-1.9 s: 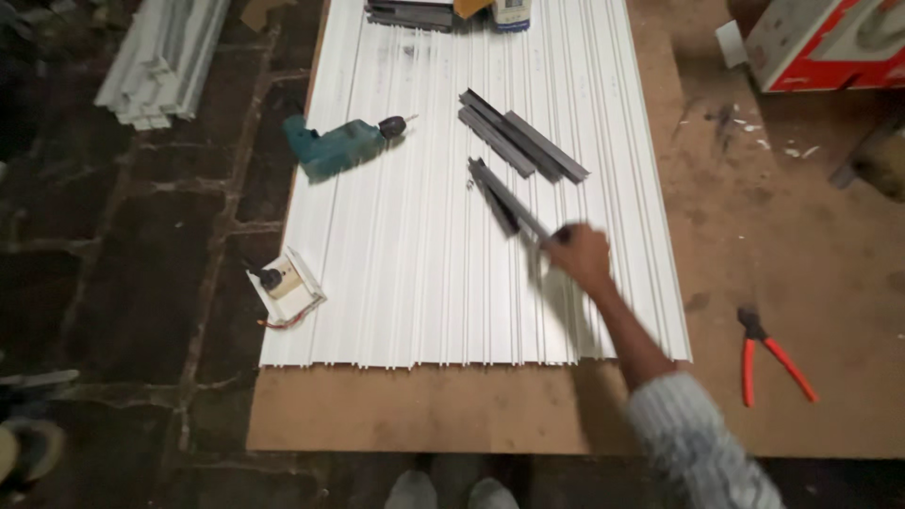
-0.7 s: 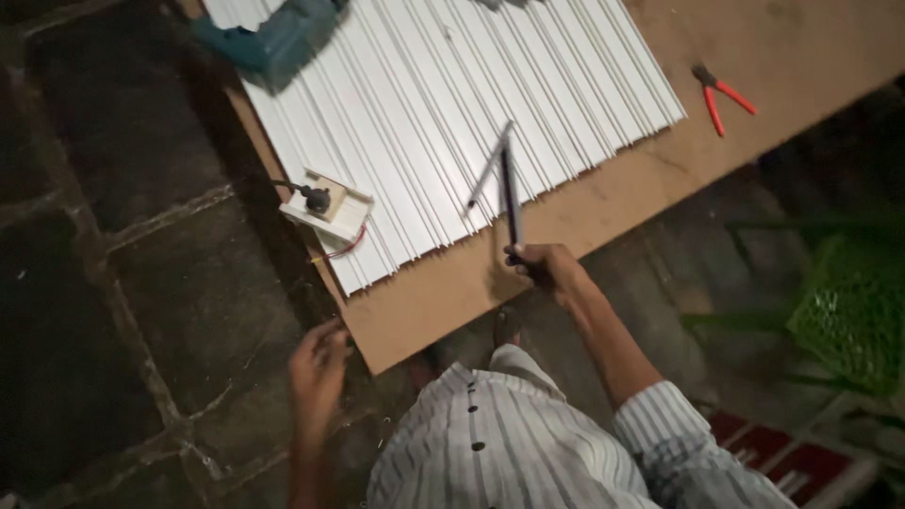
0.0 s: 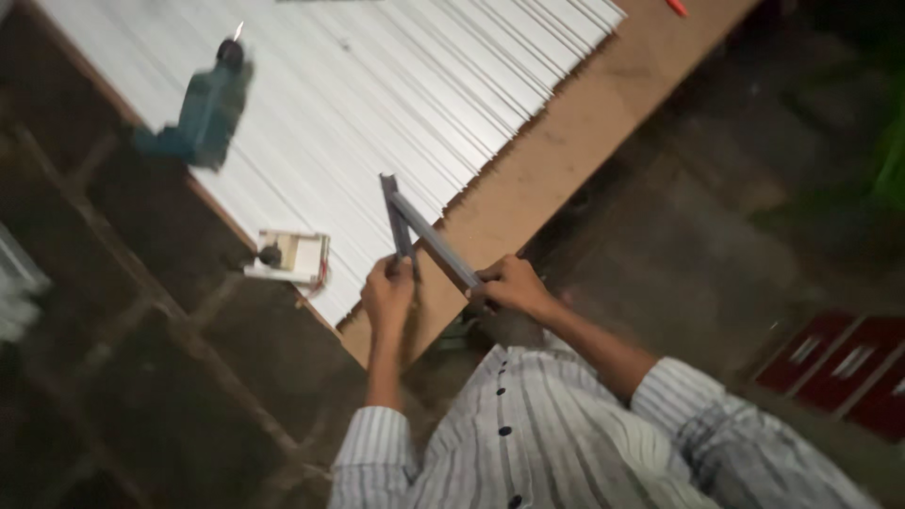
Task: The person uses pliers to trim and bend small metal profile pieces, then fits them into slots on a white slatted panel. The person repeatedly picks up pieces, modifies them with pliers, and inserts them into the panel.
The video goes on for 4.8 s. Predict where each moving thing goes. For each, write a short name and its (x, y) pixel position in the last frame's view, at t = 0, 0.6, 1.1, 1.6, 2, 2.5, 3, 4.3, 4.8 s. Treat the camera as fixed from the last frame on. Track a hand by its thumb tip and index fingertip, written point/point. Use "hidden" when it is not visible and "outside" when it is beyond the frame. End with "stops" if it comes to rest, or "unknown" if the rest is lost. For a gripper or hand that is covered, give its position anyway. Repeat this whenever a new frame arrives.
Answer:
grey metal profile piece: (438, 246) (414, 258) (413, 249) (408, 187) (404, 164) (406, 156) stops
grey metal profile piece: (399, 230) (379, 242) (372, 250) (334, 269) (322, 262) (340, 260) (341, 257) (356, 282) (367, 285)
left hand: (406, 259)/(397, 259) (373, 249)/(393, 253) (371, 256)/(384, 252) (336, 294)/(348, 286) (304, 303)/(303, 296) (334, 312)/(314, 299) (349, 299)/(330, 289) (362, 321)/(342, 313) (368, 326)/(356, 316)
right hand: (473, 293)/(476, 289) (440, 310)/(450, 297) (439, 287)/(446, 275) (431, 230)/(436, 228) (432, 218)/(432, 208) (487, 146)/(507, 144) (487, 148)/(494, 146) (461, 187)/(467, 178) (455, 191)/(465, 179)

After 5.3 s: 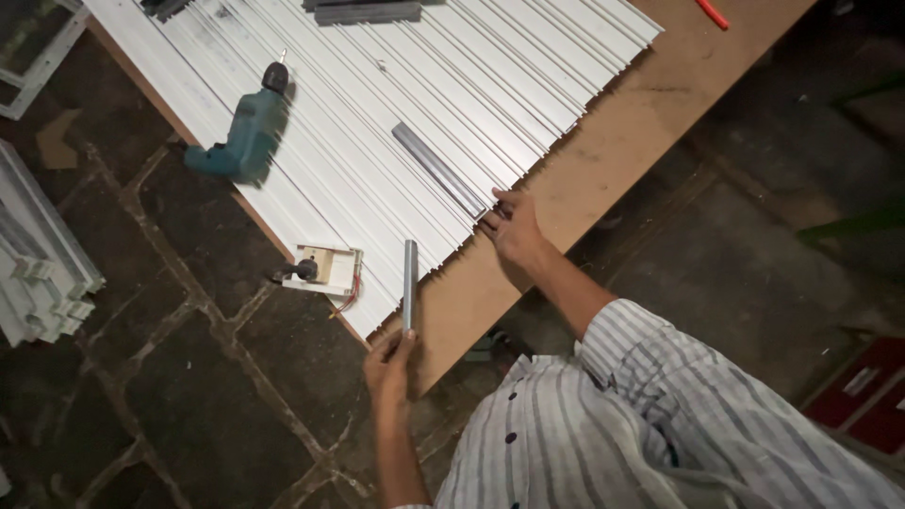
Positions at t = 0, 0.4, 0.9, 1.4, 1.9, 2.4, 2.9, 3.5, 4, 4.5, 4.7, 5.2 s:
grey metal profile piece: (410, 291) (424, 285) (486, 266) (532, 256) (511, 252) (512, 241) (512, 237) (493, 217) (505, 221) (500, 215) (493, 209) hidden
left hand: (411, 333)/(409, 328) (424, 320)/(438, 322) (480, 309)/(492, 304) (538, 312)/(541, 316) (488, 335)/(491, 328) (455, 343)/(458, 337) (451, 351)/(455, 342) (444, 362)/(446, 354) (439, 374)/(440, 364) (428, 367)/(430, 358) (426, 378)/(429, 369) (423, 384)/(424, 374)
right hand: (494, 184)/(497, 195) (493, 207)/(489, 207) (501, 284)/(495, 274) (533, 280)/(529, 279) (522, 257)/(520, 276) (515, 250)/(522, 273) (514, 247)/(525, 259) (484, 227)/(496, 238) (517, 240)/(526, 223) (516, 226)/(509, 219) (510, 208)/(501, 208) (508, 197)/(516, 211)

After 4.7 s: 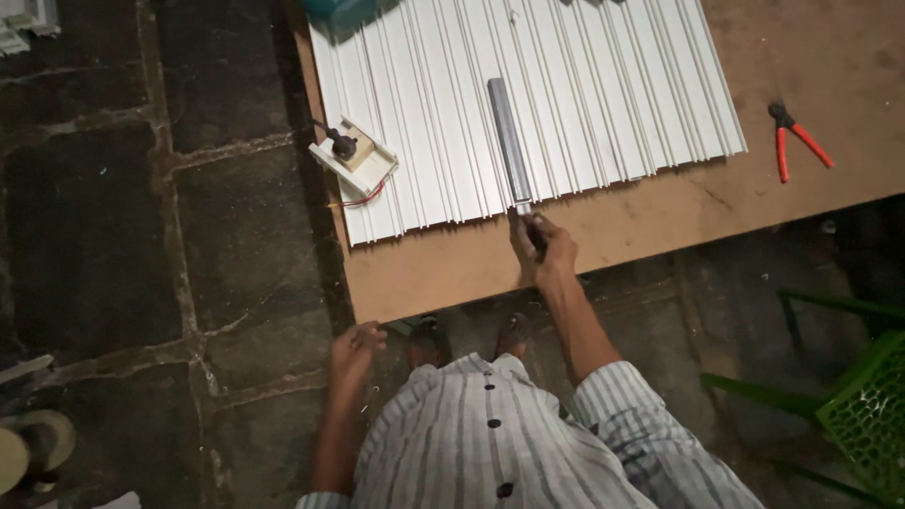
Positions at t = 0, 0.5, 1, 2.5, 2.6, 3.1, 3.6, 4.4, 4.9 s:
left hand: (376, 319)/(380, 313) (372, 322)/(375, 314) (371, 321)/(376, 315) (356, 339)/(357, 331) (355, 340)/(357, 331) (356, 331)/(359, 322) (358, 330)/(361, 322) (350, 329)/(352, 320) (351, 329)/(353, 322)
right hand: (540, 218)/(531, 214) (546, 207)/(547, 224) (531, 197)/(525, 201) (525, 199)/(525, 201) (525, 198)/(525, 201) (539, 188)/(534, 191) (533, 205)/(530, 202) (529, 196)/(528, 197) (523, 194)/(525, 200)

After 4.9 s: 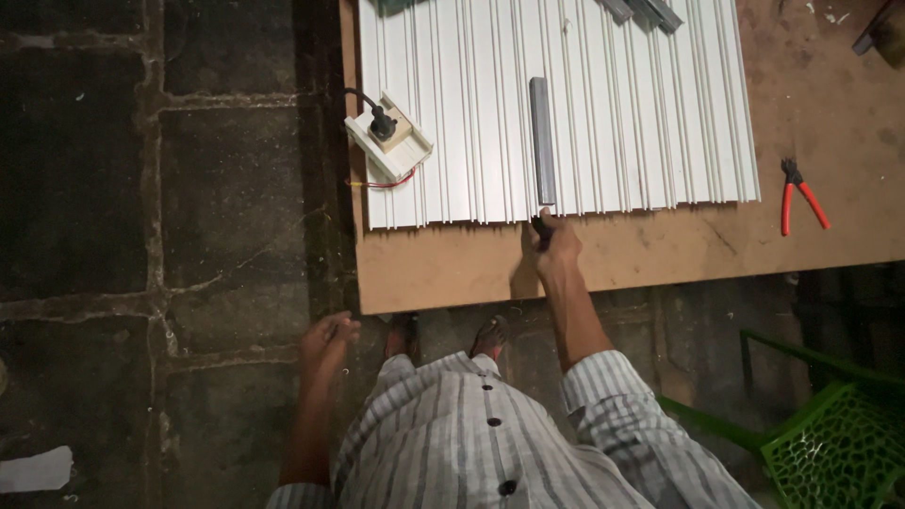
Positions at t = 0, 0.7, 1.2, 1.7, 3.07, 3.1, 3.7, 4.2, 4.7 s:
grey metal profile piece: hidden hidden hidden hidden (597, 334) (599, 335) (567, 310) (568, 234) (593, 236)
red-handled pliers: (796, 189) (796, 189) (796, 189) (796, 189) (796, 189) (796, 189) (796, 189) (802, 199) (761, 199)
left hand: (351, 311)/(352, 304) (349, 318)/(351, 311) (350, 318)/(351, 311) (353, 313)/(354, 306) (356, 289)/(351, 274) (363, 288)/(359, 271) (550, 299)/(549, 305) (565, 236)/(554, 259) (606, 239)/(587, 246)
right hand: (544, 205)/(545, 211) (562, 209)/(553, 210) (548, 210)/(546, 209) (554, 205)/(546, 212) (626, 375)/(633, 363) (631, 380)/(642, 366) (619, 298)/(605, 271) (756, 212)/(824, 191) (738, 227)/(788, 206)

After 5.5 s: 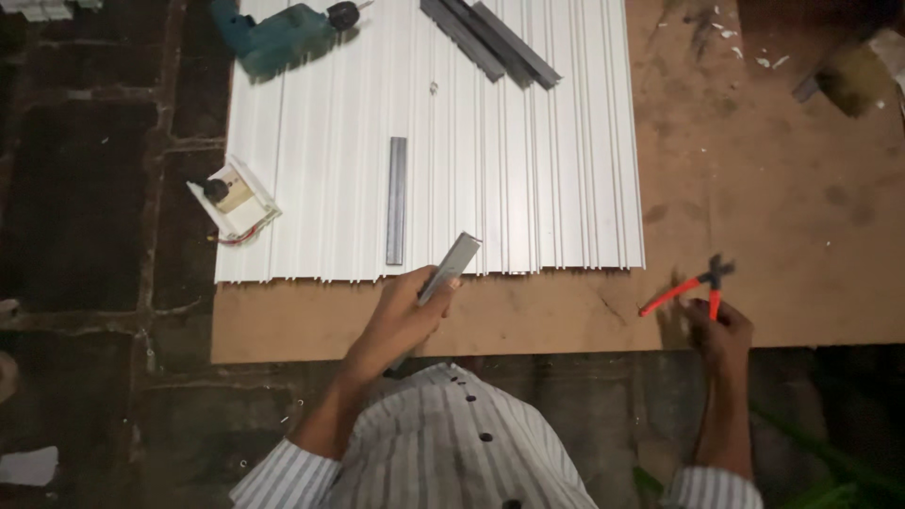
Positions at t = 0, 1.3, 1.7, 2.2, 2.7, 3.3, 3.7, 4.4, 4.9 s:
grey metal profile piece: (440, 280) (285, 307) (314, 297) (337, 284) (332, 278) (337, 280) (342, 284) (358, 303) (360, 300)
red-handled pliers: (700, 286) (406, 259) (471, 240) (506, 271) (476, 269) (449, 268) (441, 270) (462, 275) (461, 274)
left hand: (456, 284)/(451, 296) (303, 323)/(304, 313) (327, 312)/(324, 309) (343, 311)/(330, 301) (324, 310)/(315, 285) (329, 315)/(316, 302) (335, 321)/(320, 305) (354, 339)/(333, 325) (348, 341)/(330, 323)
right hand: (687, 307)/(691, 311) (359, 314)/(353, 256) (451, 249)/(440, 234) (513, 265)/(493, 253) (460, 281)/(448, 266) (437, 279)/(425, 245) (410, 264)/(414, 250) (441, 264)/(448, 277) (441, 277)/(443, 273)

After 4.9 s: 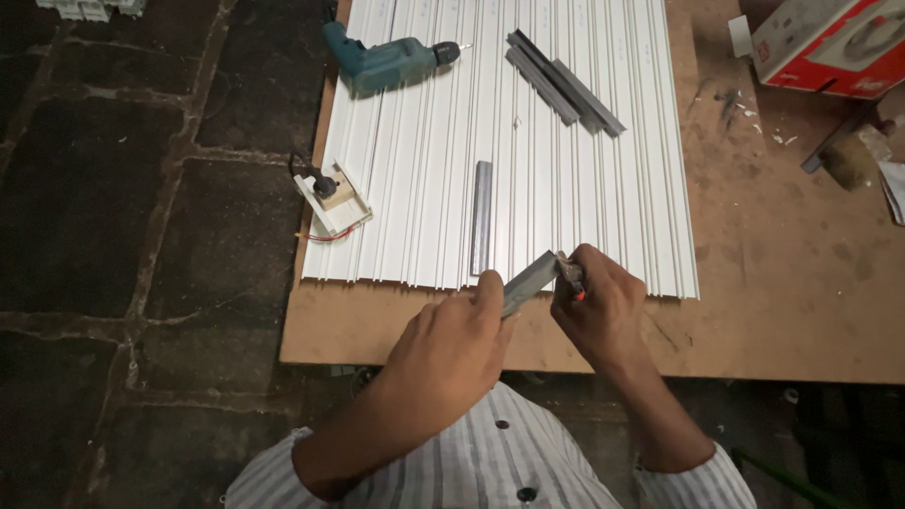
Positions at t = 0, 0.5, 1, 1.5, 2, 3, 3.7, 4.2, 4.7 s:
grey metal profile piece: (519, 290) (516, 286) (511, 294) (514, 296) (513, 302) (497, 311) (470, 295) (454, 237) (452, 234)
red-handled pliers: (574, 283) (566, 287) (564, 296) (568, 300) (568, 307) (552, 357) (546, 366) (556, 359) (570, 348)
left hand: (507, 327)/(484, 310) (480, 319)/(474, 302) (486, 330)/(474, 316) (483, 341)/(475, 314) (479, 347)/(471, 317) (462, 322)/(461, 308) (462, 289)/(459, 282) (459, 217)/(451, 222) (436, 244)/(431, 235)
right hand: (566, 282)/(576, 276) (548, 280)/(561, 279) (561, 300)/(568, 299) (561, 309)/(569, 297) (567, 317)/(575, 311) (539, 371)/(552, 373) (521, 377)/(537, 374) (535, 386)/(547, 362) (536, 365)/(565, 353)

